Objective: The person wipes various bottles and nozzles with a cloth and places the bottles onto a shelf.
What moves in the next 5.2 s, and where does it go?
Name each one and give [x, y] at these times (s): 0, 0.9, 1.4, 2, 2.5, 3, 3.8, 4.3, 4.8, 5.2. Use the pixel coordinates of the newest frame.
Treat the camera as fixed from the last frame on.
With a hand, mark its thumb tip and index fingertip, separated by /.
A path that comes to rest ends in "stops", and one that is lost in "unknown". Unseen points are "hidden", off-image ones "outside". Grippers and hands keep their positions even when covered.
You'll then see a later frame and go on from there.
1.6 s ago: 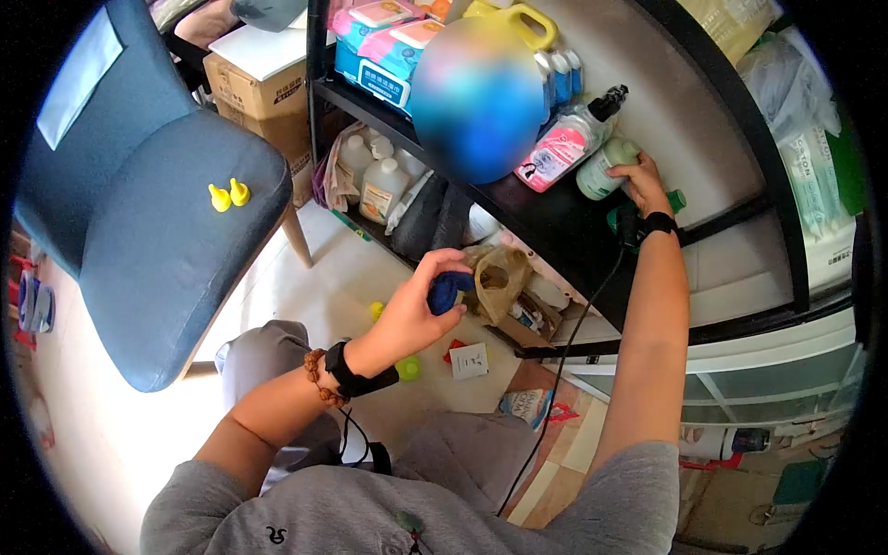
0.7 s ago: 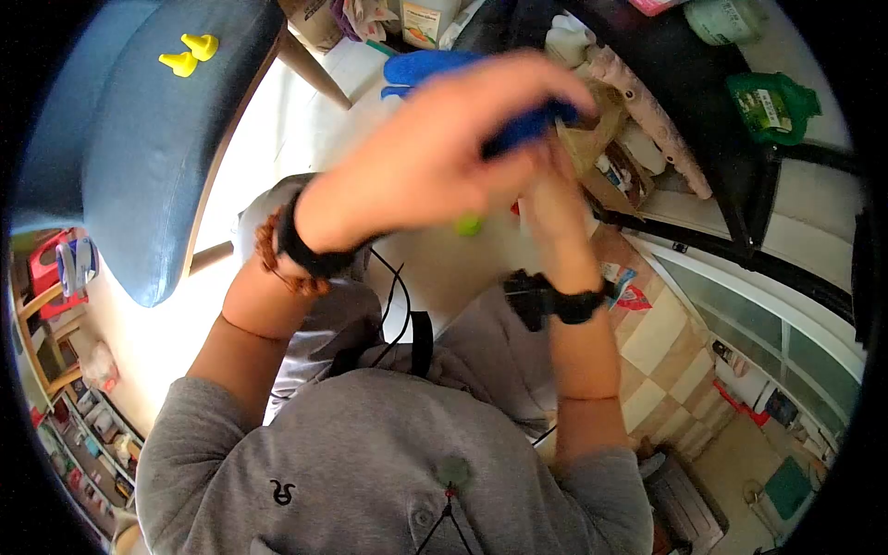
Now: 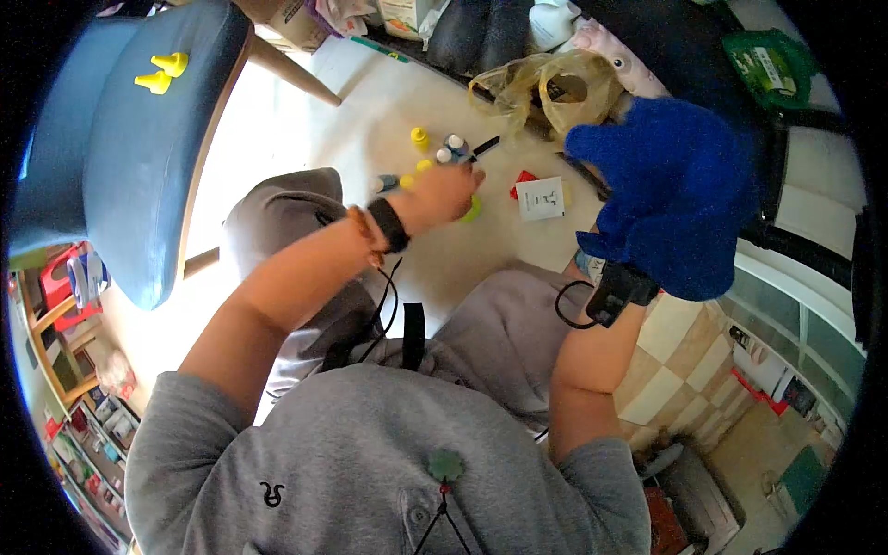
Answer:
blue cloth: [673, 194] [609, 182] [575, 187] [695, 161] [527, 154] [549, 154] [513, 117] [597, 120] [536, 148] [539, 118]
lime green bottle: [470, 208] [526, 180] [531, 102] [466, 66] [499, 87] [499, 171] [486, 138] [509, 103] [512, 105] [518, 107]
left hand: [459, 196]/[470, 182] [494, 180]/[514, 151] [475, 80]/[465, 17] [472, 60]/[476, 47] [503, 121]/[490, 66] [523, 217]/[519, 151] [502, 170]/[492, 117] [535, 148]/[512, 72] [516, 161]/[510, 69] [517, 163]/[512, 80]
right hand: [650, 160]/[646, 145] [568, 156]/[559, 142] [502, 132]/[511, 103] [660, 138]/[666, 97] [533, 117]/[551, 65] [540, 137]/[540, 97] [514, 113]/[528, 93] [553, 143]/[578, 77] [542, 135]/[547, 73] [530, 128]/[549, 77]

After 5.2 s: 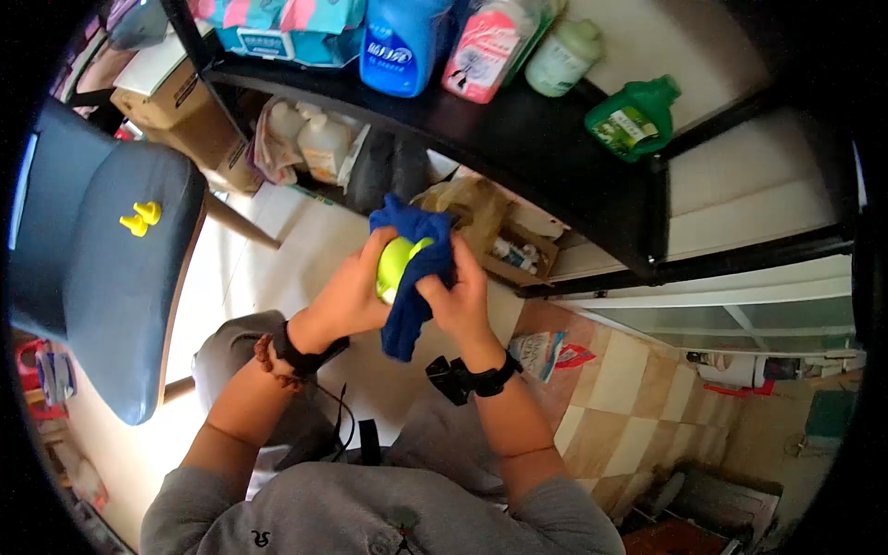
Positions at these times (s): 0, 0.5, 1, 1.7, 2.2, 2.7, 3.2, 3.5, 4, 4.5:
blue cloth: [420, 264] [434, 264] [432, 277] [412, 299] [437, 232] [574, 325] [505, 367] [501, 369] [440, 324] [429, 389]
lime green bottle: [398, 266] [398, 270] [400, 270] [383, 267] [400, 172] [447, 146] [476, 285] [430, 279] [421, 256] [400, 347]
left hand: [414, 298]/[400, 236] [409, 295]/[392, 238] [426, 295]/[404, 242] [354, 232]/[391, 226] [411, 173]/[452, 174] [503, 271]/[461, 103] [502, 355]/[481, 195] [436, 339]/[442, 213] [468, 317]/[415, 187] [419, 387]/[446, 356]
right hand: [413, 274]/[425, 229] [437, 252]/[424, 232] [454, 243]/[428, 233] [426, 248]/[410, 222] [416, 286]/[412, 254] [454, 416]/[595, 332] [469, 266]/[492, 221] [417, 320]/[430, 271] [500, 250]/[476, 208] [387, 318]/[376, 261]

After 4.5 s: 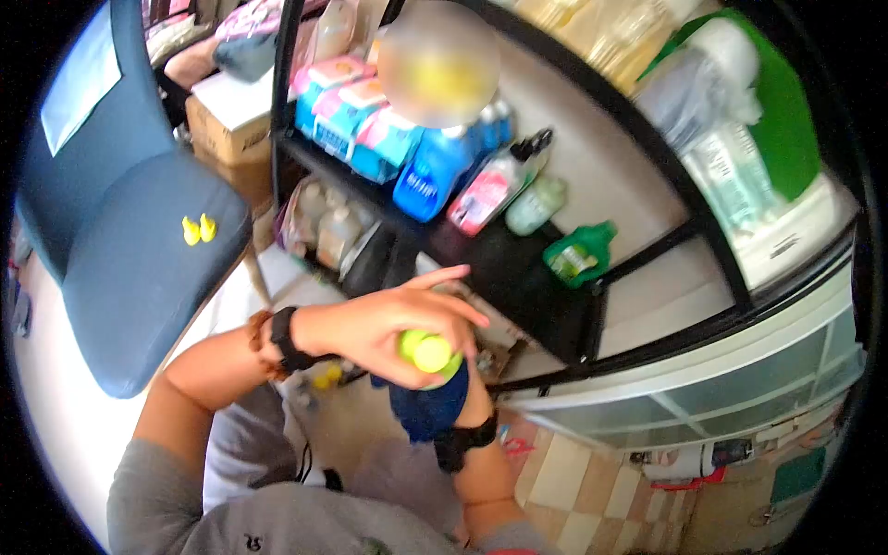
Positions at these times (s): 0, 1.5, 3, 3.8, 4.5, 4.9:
blue cloth: [426, 402] hidden [388, 364] [373, 338] [394, 339] [420, 357]
lime green bottle: [430, 355] [472, 347] [517, 222] stops
left hand: [434, 381]/[456, 358] [508, 299]/[519, 302] [397, 361]/[403, 345] [376, 324]/[372, 296] [388, 354]/[418, 344] [392, 425]/[413, 417]
right hand: [406, 355]/[409, 319] [477, 382]/[462, 311] [514, 241]/[538, 217] [393, 338]/[407, 333] [375, 332]/[366, 322] [406, 337]/[400, 323]

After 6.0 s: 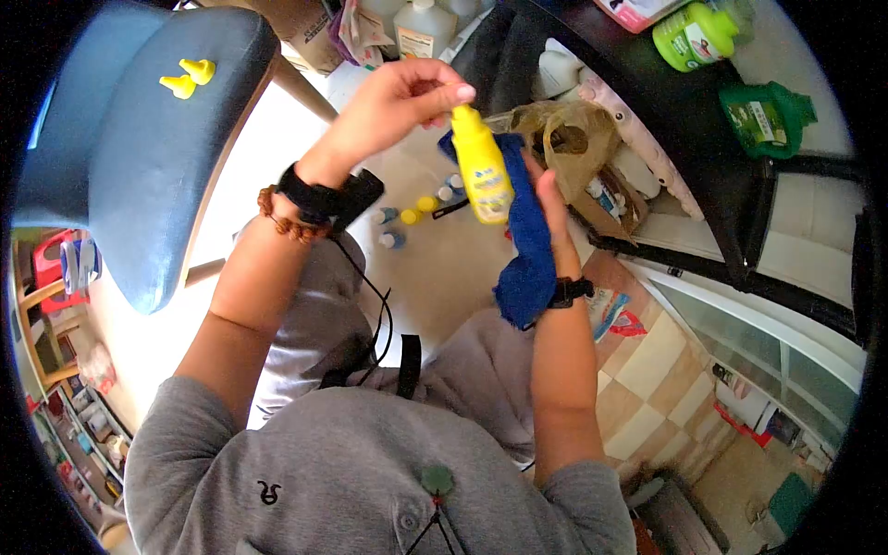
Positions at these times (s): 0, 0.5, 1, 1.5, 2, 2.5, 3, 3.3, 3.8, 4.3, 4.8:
blue cloth: [527, 243] [520, 241] [751, 384] [526, 200] [490, 164] [511, 153] [476, 224] [481, 188] [495, 185] [484, 179] [511, 192]
yellow squeeze bottle with pointed nozzle: [481, 164] [482, 153] [439, 124] [428, 98] [469, 126] [481, 143] [475, 130] [443, 122] [441, 136] [442, 145] [450, 144]
left hand: [467, 94]/[465, 100] [457, 73]/[497, 102] [416, 43]/[462, 68] [425, 61]/[464, 88] [452, 104]/[484, 112] [512, 139]/[512, 153] [443, 80]/[437, 111] [453, 87]/[459, 104] [430, 72]/[439, 96] [436, 88]/[443, 107] [430, 83]/[436, 102]
right hand: [530, 169]/[506, 146] [557, 131]/[507, 124] [796, 300]/[763, 227] [448, 299]/[426, 223] [465, 170]/[475, 135] [491, 159]/[502, 131] [498, 181]/[476, 164] [494, 159]/[485, 157] [461, 194]/[478, 151] [478, 177]/[493, 143] [488, 157]/[489, 119]

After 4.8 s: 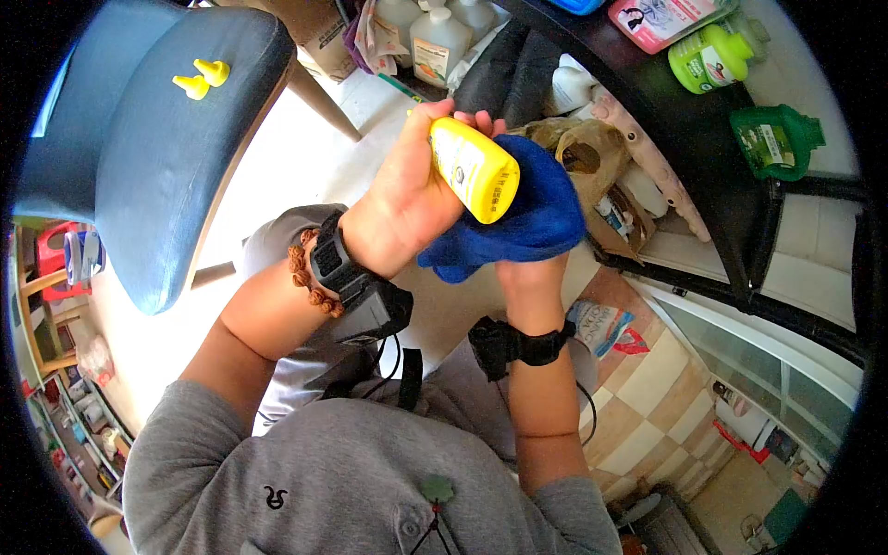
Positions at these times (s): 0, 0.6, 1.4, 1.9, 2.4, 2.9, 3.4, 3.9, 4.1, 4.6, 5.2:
blue cloth: [527, 215] [498, 225] [561, 184] [555, 223] [559, 242] [648, 238] [712, 236] [698, 208] [689, 209] [743, 238] [572, 193]
yellow squeeze bottle with pointed nozzle: [472, 166] [458, 133] [545, 193] [508, 142] [539, 132] [536, 140] [780, 135] [727, 96] [722, 80] hidden hidden
left hand: [449, 99]/[455, 119] [501, 123]/[488, 104] [518, 227]/[543, 178] [525, 162]/[532, 113] [564, 186]/[537, 99] [546, 197]/[536, 97] unknown
right hand: [507, 179]/[508, 140] [530, 177]/[500, 143] [546, 184]/[570, 153] [596, 184]/[611, 167] [608, 210]/[584, 145] [507, 192]/[556, 144] [759, 137]/[773, 124] [710, 102]/[721, 87] [707, 106]/[728, 93] [744, 206]/[776, 139] [786, 150]/[800, 145]

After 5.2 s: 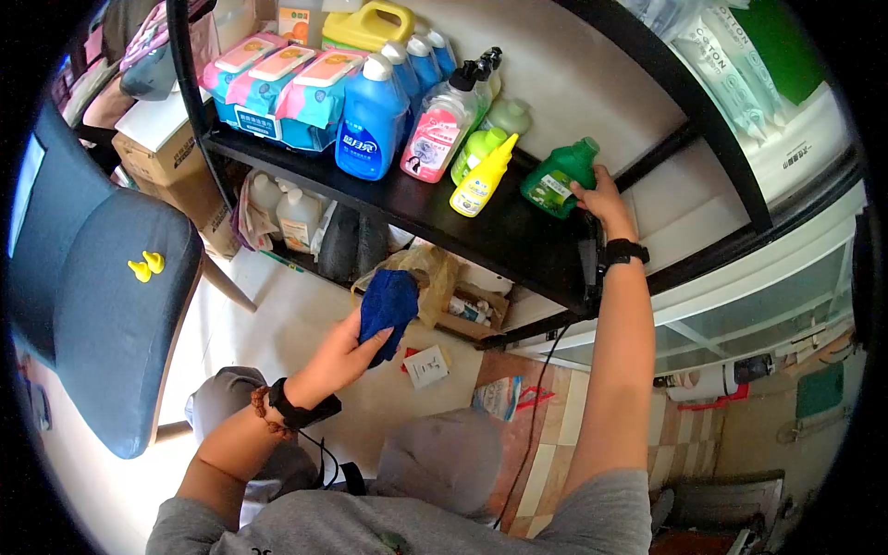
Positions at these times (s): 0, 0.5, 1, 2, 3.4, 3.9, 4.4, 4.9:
blue cloth: [387, 309] [383, 317] [384, 308] [381, 311] [383, 313] [378, 322] [388, 330] [392, 334]
yellow squeeze bottle with pointed nozzle: [481, 179] [481, 179] [481, 179] [481, 179] [481, 179] [481, 179] [482, 181] [546, 161]
dark green jug with handle: [559, 179] [543, 154] [552, 170] [368, 144] [421, 164] stops
left hand: [390, 331]/[395, 312] [387, 334]/[391, 319] [385, 329]/[386, 308] [382, 335]/[382, 314] [385, 333]/[384, 317] [377, 318]/[386, 306] [386, 327]/[392, 328] [388, 335]/[388, 336]
right hand: [569, 182]/[586, 166] [553, 158]/[568, 142] [558, 176]/[572, 169] [384, 154]/[397, 130] [441, 187]/[460, 155] [374, 301]/[380, 285] [482, 196]/[501, 178] [540, 168]/[547, 153]

